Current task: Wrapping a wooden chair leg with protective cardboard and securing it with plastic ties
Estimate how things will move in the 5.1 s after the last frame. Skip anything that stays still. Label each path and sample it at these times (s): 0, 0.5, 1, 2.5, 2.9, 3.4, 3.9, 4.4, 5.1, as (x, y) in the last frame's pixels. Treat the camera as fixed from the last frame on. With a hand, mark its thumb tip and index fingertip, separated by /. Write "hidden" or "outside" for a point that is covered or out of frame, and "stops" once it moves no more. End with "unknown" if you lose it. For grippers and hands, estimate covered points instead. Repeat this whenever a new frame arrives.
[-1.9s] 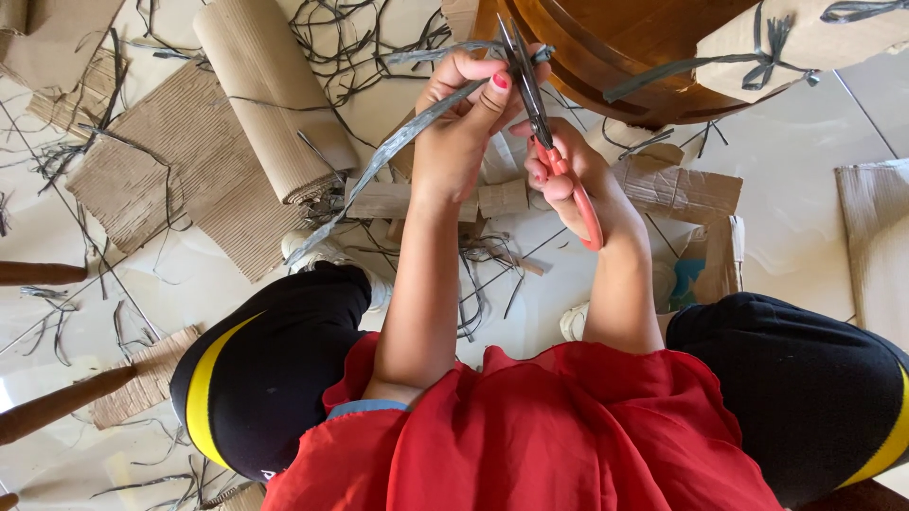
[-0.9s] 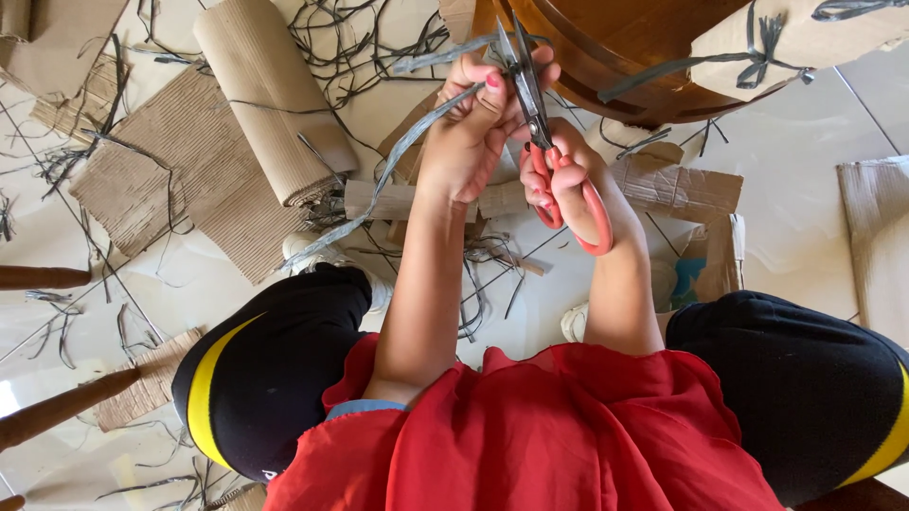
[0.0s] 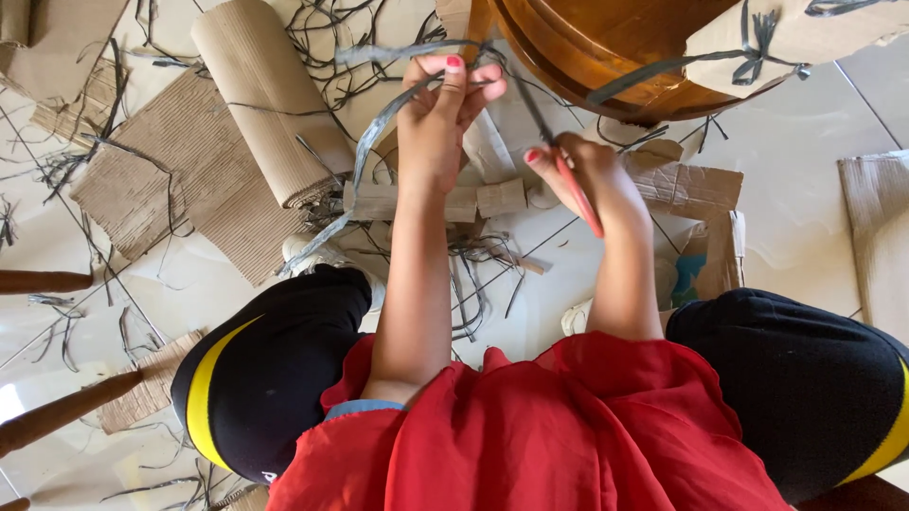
red-handled scissors: (557, 153) (512, 214) (526, 224) stops
short grey plastic tie: (419, 50) (546, 98) (577, 150) (537, 123) (554, 146) (612, 147) (471, 74) (437, 61) (509, 65)
long grey plastic tie: (366, 142) (388, 143) (402, 129) (484, 82) stops
left hand: (452, 68)/(457, 63) (530, 100)/(547, 119) (545, 137)/(550, 156) (538, 121)/(541, 108) (547, 153)/(556, 137) (535, 221)/(546, 222) (504, 109)/(506, 95) (479, 77)/(483, 74) (509, 144)/(507, 150)
right hand: (526, 157)/(548, 174) (505, 230)/(522, 209) (562, 135)/(517, 150) (541, 144)/(542, 129) (563, 118)/(571, 122) (667, 89)/(677, 87) (503, 174)/(498, 153) (560, 127)/(566, 107) (510, 147)/(521, 154)

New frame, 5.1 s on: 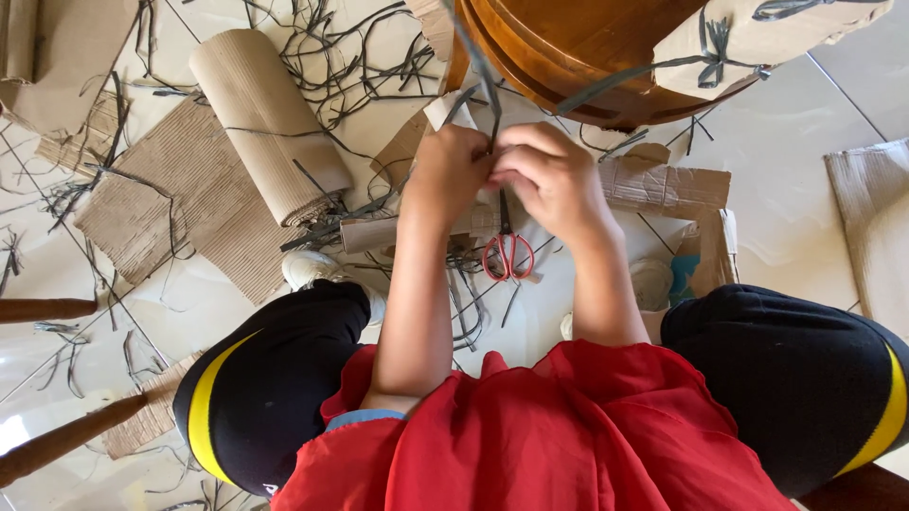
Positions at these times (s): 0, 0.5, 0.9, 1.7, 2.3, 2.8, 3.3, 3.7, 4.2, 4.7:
short grey plastic tie: (487, 85) (533, 82) (566, 75) (587, 85) (595, 80) (575, 77) (541, 83) (541, 82) (537, 81) (487, 94)
left hand: (494, 161)/(492, 166) (489, 152)/(498, 156) (507, 151)/(509, 126) (520, 142)/(502, 84) (531, 136)/(503, 90) (530, 147)/(517, 97) (539, 147)/(536, 137) (522, 119)/(519, 112) (526, 134)/(521, 129) (511, 117)/(511, 112)
right hand: (492, 164)/(503, 170) (491, 152)/(501, 157) (513, 135)/(521, 138) (540, 128)/(550, 119) (538, 150)/(553, 124) (537, 144)/(543, 136) (549, 143)/(546, 139) (524, 147)/(527, 138) (520, 145)/(520, 147) (511, 159)/(510, 183)

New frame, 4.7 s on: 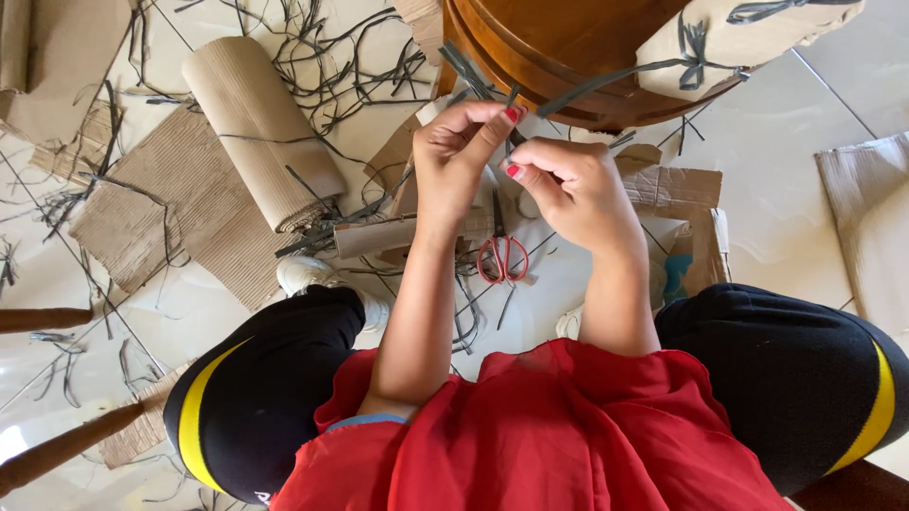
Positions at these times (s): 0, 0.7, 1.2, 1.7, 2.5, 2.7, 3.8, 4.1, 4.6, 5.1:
short grey plastic tie: (486, 94) (507, 118) (546, 145) (540, 149) (547, 130) (527, 133) (598, 203) (497, 168) (597, 157) (593, 204)
left hand: (510, 116)/(511, 111) (508, 126)/(453, 48) (544, 160)/(536, 84) (537, 137)/(543, 128) (535, 132)/(538, 137) (503, 112)/(515, 112) (534, 217)/(533, 244) (470, 126)/(453, 164) (554, 137)/(552, 137) (557, 202)/(562, 153)
right hand: (511, 158)/(510, 183) (516, 189)/(509, 163) (555, 140)/(561, 133) (555, 147)/(561, 125) (548, 134)/(555, 137) (566, 141)/(575, 132) (747, 117)/(738, 108) (526, 177)/(531, 172) (640, 193)/(634, 209) (560, 192)/(585, 196)

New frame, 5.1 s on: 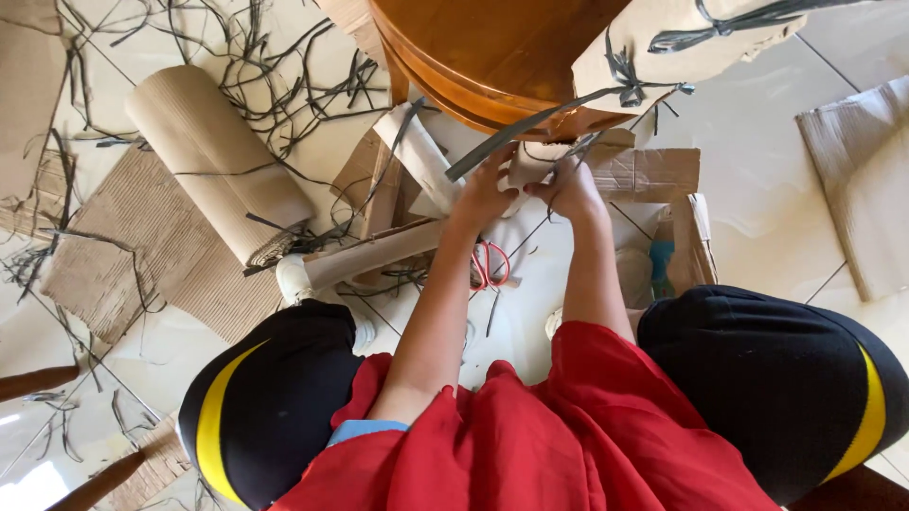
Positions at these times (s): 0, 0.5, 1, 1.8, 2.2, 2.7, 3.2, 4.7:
short grey plastic tie: (551, 192) (533, 179) (516, 178) (510, 168) (506, 173) (477, 188) (471, 189) (483, 210)
left hand: (514, 195)/(513, 144) (499, 179)/(496, 146) (480, 192)/(473, 153) (499, 185)/(463, 161) (488, 192)/(467, 172) (467, 187)/(468, 169) (468, 188)/(464, 176) (482, 218)/(490, 214)
right hand: (517, 183)/(543, 183) (500, 187)/(515, 163) (488, 196)/(501, 170) (516, 176)/(529, 159) (509, 181)/(498, 182) (477, 195)/(484, 180) (477, 196)/(479, 172) (481, 225)/(479, 225)

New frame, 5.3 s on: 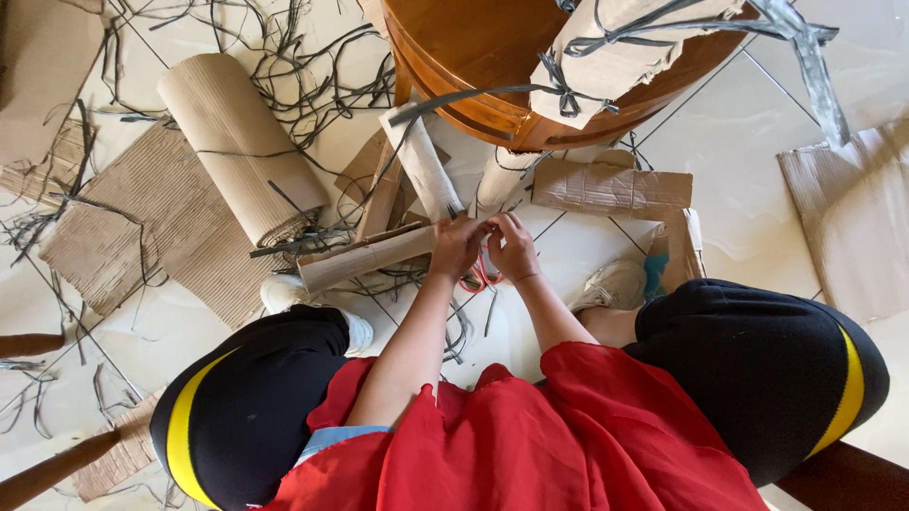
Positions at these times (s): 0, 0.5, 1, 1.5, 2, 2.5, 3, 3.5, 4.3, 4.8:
short grey plastic tie: (487, 220) (481, 224) (488, 227) (491, 212) (496, 204) (503, 213) (509, 204) stops
left hand: (487, 230)/(489, 235) (478, 210)/(474, 203) (480, 229)/(485, 231) (438, 198)/(452, 195) (456, 200)/(469, 199) (488, 217)/(494, 223) (499, 218)/(500, 222) (501, 211)/(504, 215) stops
right hand: (495, 228)/(486, 224) (486, 232)/(480, 232) (494, 239)/(487, 235) (516, 209)/(509, 214) (535, 198)/(531, 203) (536, 187)/(534, 194) (546, 176)/(546, 188) (514, 213)/(515, 210) (526, 195)/(533, 199) (516, 198)/(522, 208)

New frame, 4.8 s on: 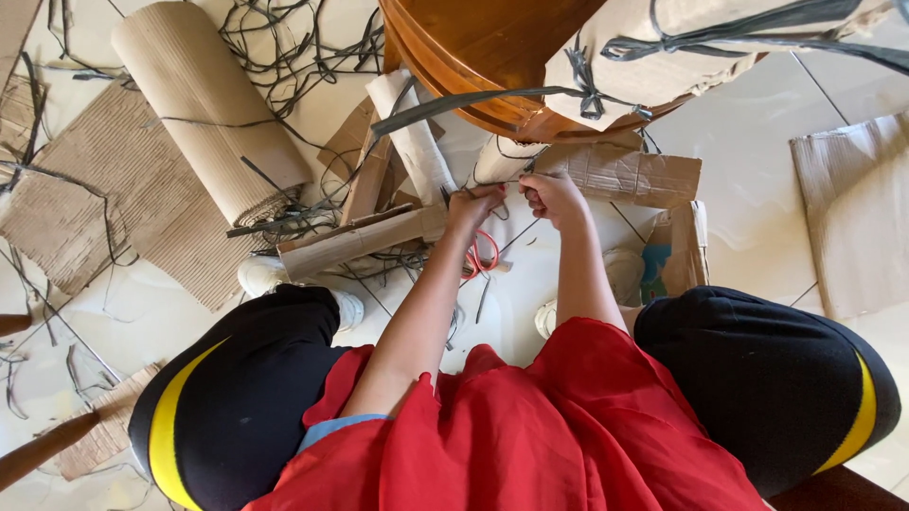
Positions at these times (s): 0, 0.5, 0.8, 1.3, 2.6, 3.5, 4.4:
short grey plastic tie: (511, 182) (511, 197) (510, 201) (519, 192) (520, 178) (507, 176) (498, 164)
left hand: (501, 194)/(500, 189) (505, 187)/(500, 185) (508, 186)/(501, 187) (508, 188)/(502, 184) (505, 187)/(500, 182) (481, 188)/(480, 183) (450, 238)/(443, 229)
right hand: (519, 178)/(524, 189) (511, 206)/(512, 211) (510, 200)/(510, 203) (524, 189)/(524, 185) (517, 194)/(512, 186) (533, 165)/(543, 171) (510, 247)/(509, 261)

